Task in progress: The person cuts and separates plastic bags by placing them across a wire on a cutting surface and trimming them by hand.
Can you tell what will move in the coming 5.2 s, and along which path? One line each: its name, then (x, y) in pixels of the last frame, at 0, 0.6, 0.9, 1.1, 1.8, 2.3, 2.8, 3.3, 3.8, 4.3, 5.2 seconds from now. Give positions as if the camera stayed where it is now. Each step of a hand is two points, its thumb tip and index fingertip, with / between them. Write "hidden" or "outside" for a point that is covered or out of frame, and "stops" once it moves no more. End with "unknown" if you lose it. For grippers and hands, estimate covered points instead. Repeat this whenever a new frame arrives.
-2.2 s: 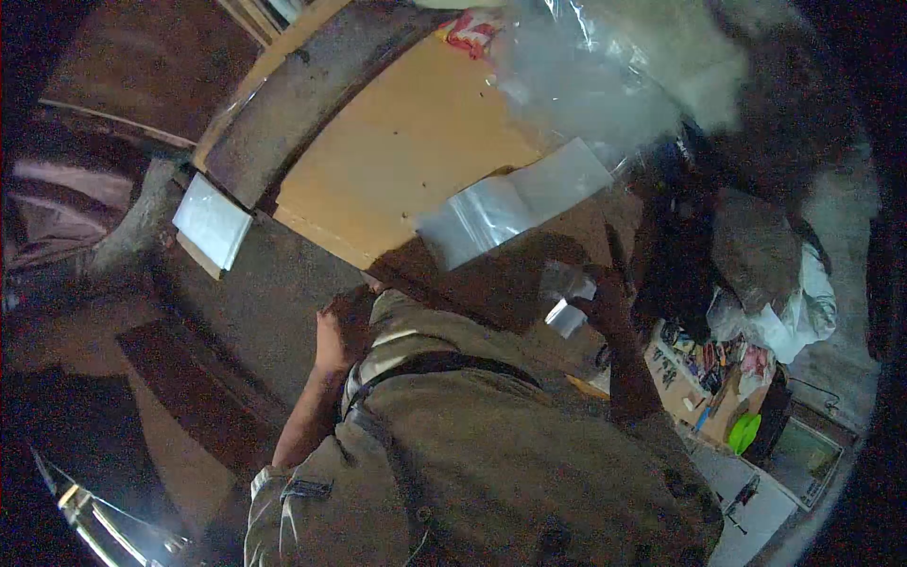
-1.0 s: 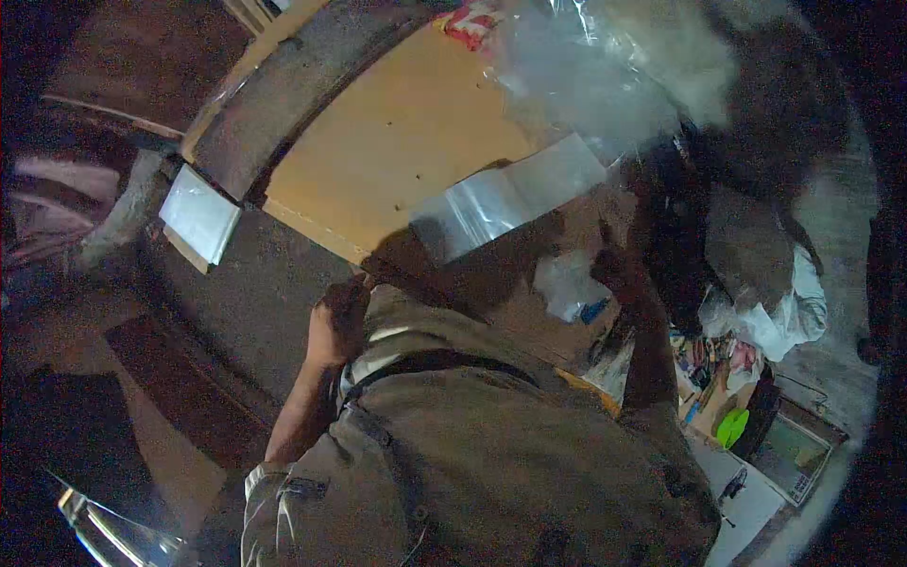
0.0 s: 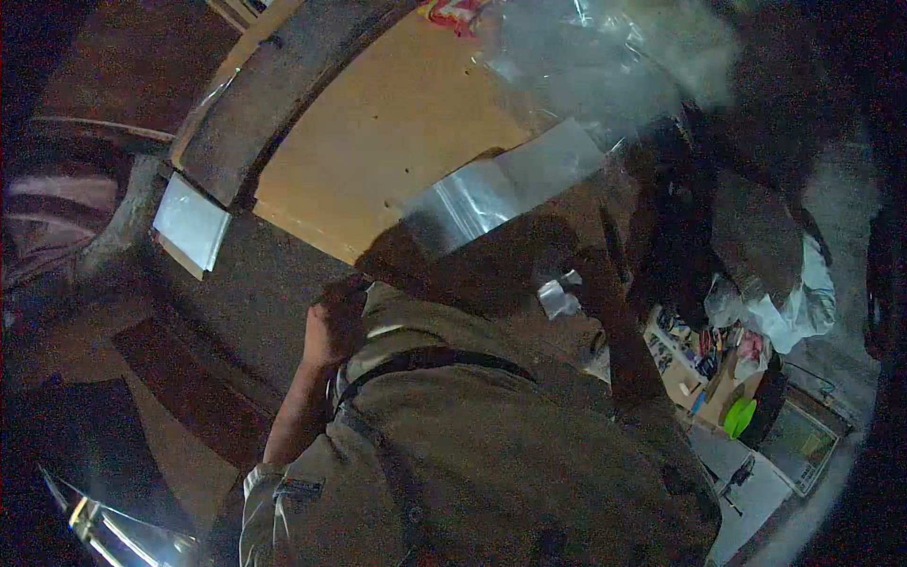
small rectangular stack of clear plastic pouches: hidden (568, 266) (494, 248) (456, 256) (360, 183) stops
small clear plastic bag: hidden hidden hidden hidden (559, 288) (556, 270) (425, 255) (333, 212) (341, 207) (314, 192) (262, 211)
left hand: (362, 309)/(359, 282) (370, 300)/(366, 271) (424, 286)/(423, 258) (445, 290)/(445, 264) (345, 255)/(325, 230) (375, 309)/(369, 277) (365, 249)/(404, 240) (331, 232)/(349, 234) (321, 228)/(326, 225) (308, 222)/(279, 210) (258, 227)/(272, 226)
right hand: (567, 285)/(569, 262) (595, 275)/(595, 259) (523, 254)/(525, 245) (463, 272)/(463, 254) (576, 284)/(576, 263) (585, 285)/(586, 273) (443, 270)/(432, 245) (358, 213)/(359, 210) (349, 173)/(357, 174) (338, 148)/(341, 150) (280, 215)/(288, 214)

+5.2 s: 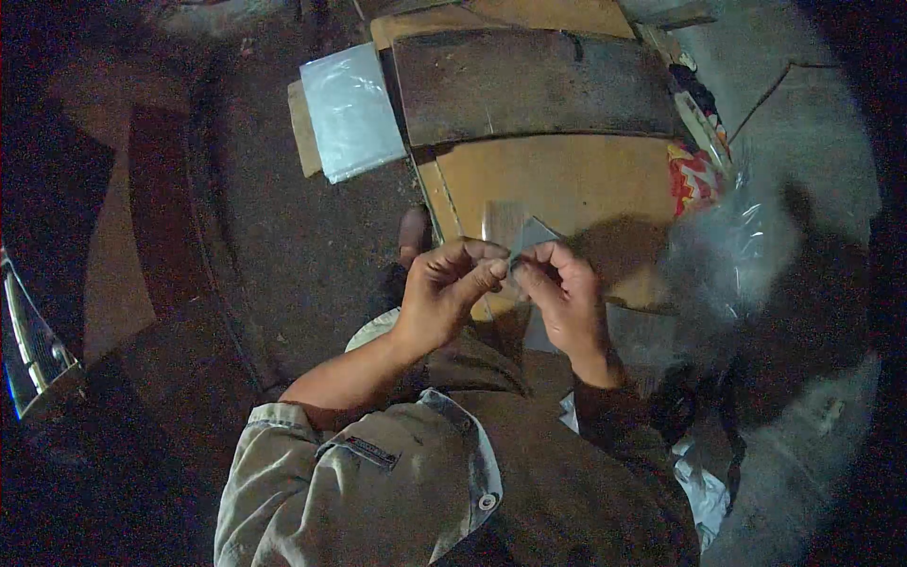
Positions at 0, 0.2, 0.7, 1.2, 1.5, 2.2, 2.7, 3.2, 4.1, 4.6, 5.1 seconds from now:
small clear plastic bag: (503, 241) (503, 234) (495, 203) (487, 161) (489, 158) (488, 157) (488, 156) (488, 149) stops
small curved black cutting tool: (575, 44) (575, 44) (575, 44) (575, 44) (575, 44) (575, 44) (575, 44) (575, 44) (510, 114) (506, 122) (583, 82)
left hand: (497, 260)/(503, 266) (496, 248)/(499, 251) (484, 182)/(483, 181) (474, 196)/(463, 175) (524, 207)/(501, 154) (537, 191)/(501, 141) (534, 188)/(501, 138) (533, 191)/(502, 138) (528, 192)/(500, 136) (529, 194)/(500, 137) (529, 186)/(501, 129)
right hand: (518, 266)/(520, 267) (513, 259)/(513, 257) (515, 204)/(512, 205) (509, 158)/(506, 161) (513, 159)/(508, 157) (510, 163)/(511, 161) (512, 160)/(512, 157) (579, 67)/(592, 65) (530, 123)/(528, 115) (525, 123)/(521, 115) (590, 94)/(595, 90)

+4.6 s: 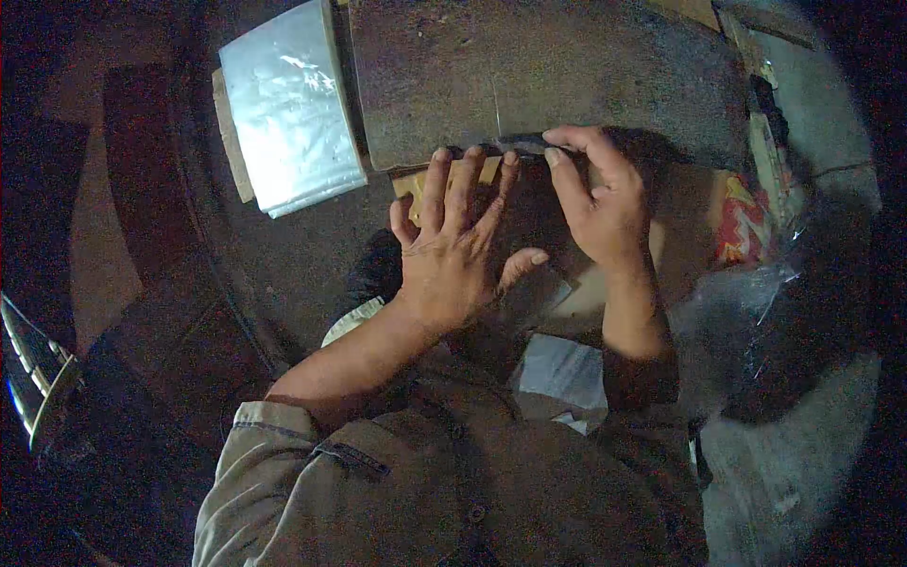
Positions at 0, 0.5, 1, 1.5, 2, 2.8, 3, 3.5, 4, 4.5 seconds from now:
small clear plastic bag: (489, 180) (488, 181) (489, 232) (454, 315) outside hidden hidden hidden hidden hidden
small curved black cutting tool: (527, 145) (655, 86) (658, 99) stops
large clear plastic bag: hidden hidden hidden (247, 156) (247, 156) (480, 68) (487, 60) (477, 79) stops
left hand: (542, 257)/(513, 165) (544, 250)/(516, 158) (485, 331)/(463, 270) (388, 298)/(437, 251) (371, 549)/(374, 536) (290, 176)/(224, 109) (425, 228)/(408, 141) (446, 195)/(418, 101) (428, 214)/(411, 122) unknown
right hand: (558, 152)/(553, 135) (663, 110)/(669, 102) (532, 186)/(555, 164) (487, 346)/(480, 317) outside (563, 67)/(556, 79) (547, 39)/(554, 47) (524, 129)/(537, 70) (527, 141)/(541, 84) (532, 155)/(549, 102)

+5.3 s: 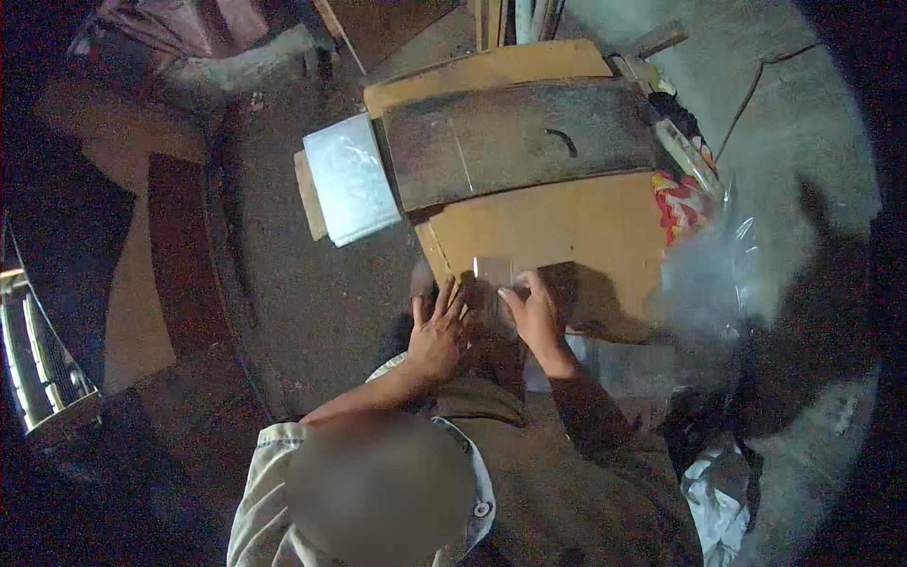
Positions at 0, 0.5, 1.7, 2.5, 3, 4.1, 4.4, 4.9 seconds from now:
small clear plastic bag: (492, 279) (497, 283) (498, 291) (495, 288) (488, 275) (476, 214) (474, 211) (471, 207)
left hand: (469, 342)/(474, 304) (471, 338)/(476, 306) (509, 299)/(512, 284) (503, 291)/(505, 292) (478, 258)/(480, 260) (509, 239)/(479, 193) unknown
right hand: (503, 289)/(519, 276) (513, 285)/(522, 279) (529, 317)/(523, 311) (521, 303)/(519, 307) (500, 280)/(497, 280) (497, 218)/(504, 208) (500, 204)/(506, 201) (562, 141)/(578, 137)

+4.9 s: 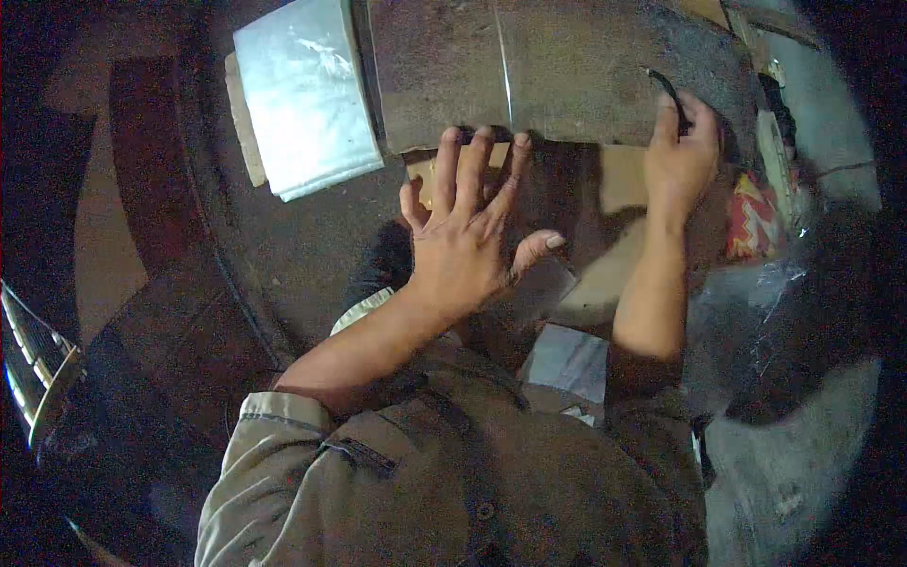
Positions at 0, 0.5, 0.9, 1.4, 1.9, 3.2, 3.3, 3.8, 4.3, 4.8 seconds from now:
small clear plastic bag: (505, 167) (504, 167) (504, 166) (498, 163) hidden (337, 207) (331, 195) (409, 327) outside hidden
small curved black cutting tool: (670, 94) (553, 113) (538, 123) (653, 96) (651, 110) stops
large clear plastic bag: (503, 74) (503, 74) (503, 74) (503, 74) (503, 74) (486, 85) (491, 94) (536, 138) (582, 219) hidden
right hand: (666, 96)/(685, 96) (572, 131)/(577, 117) (557, 132)/(561, 122) (656, 110)/(663, 108) (601, 235)/(617, 224) (510, 219)/(497, 219) (502, 259)/(488, 260) (601, 331)/(523, 287) (782, 368)/(771, 243) unknown

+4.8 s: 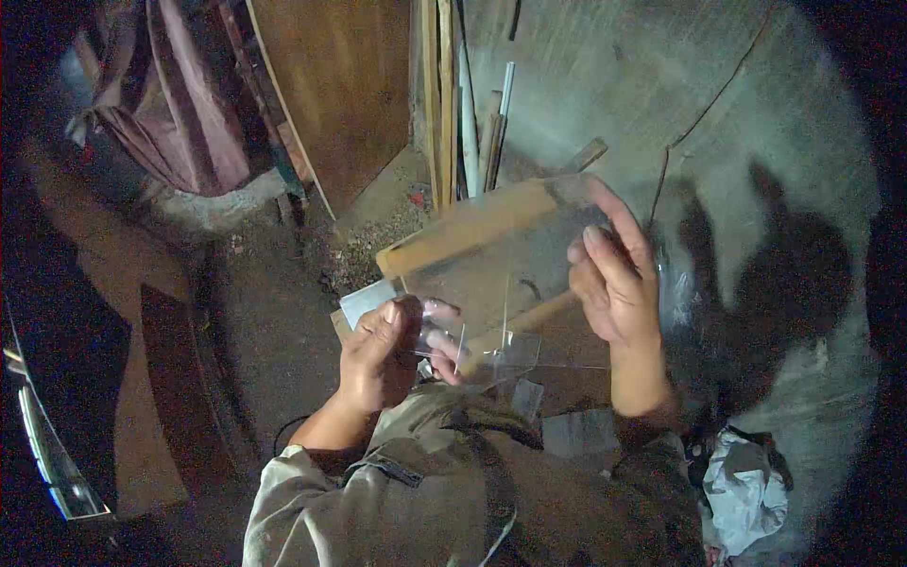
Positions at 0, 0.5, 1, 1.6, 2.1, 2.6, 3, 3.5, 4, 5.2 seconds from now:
large clear plastic bag: (506, 279) (508, 287) (609, 296) (666, 308) (672, 319) stops
long clear plastic strip: (588, 431) (588, 431) (588, 431) (588, 431) (588, 431) (588, 431) (588, 431) (593, 429) (612, 417) (569, 420)
left hand: (384, 305)/(436, 310) (388, 316)/(447, 321) (475, 321)/(508, 316) (510, 334)/(517, 330) (493, 384)/(494, 375) (476, 428)/(484, 403) (481, 435)/(490, 417) (504, 423)/(517, 412) (535, 422)/(529, 406) (553, 413)/(539, 414)
right hand: (594, 233)/(591, 186) (597, 233)/(596, 183) (687, 252)/(688, 201) (686, 327)/(689, 312) (679, 350)/(683, 341) (598, 391)/(601, 383) (615, 417)/(625, 414) (596, 444)/(607, 445) (619, 445)/(635, 429) (598, 452)/(596, 438)

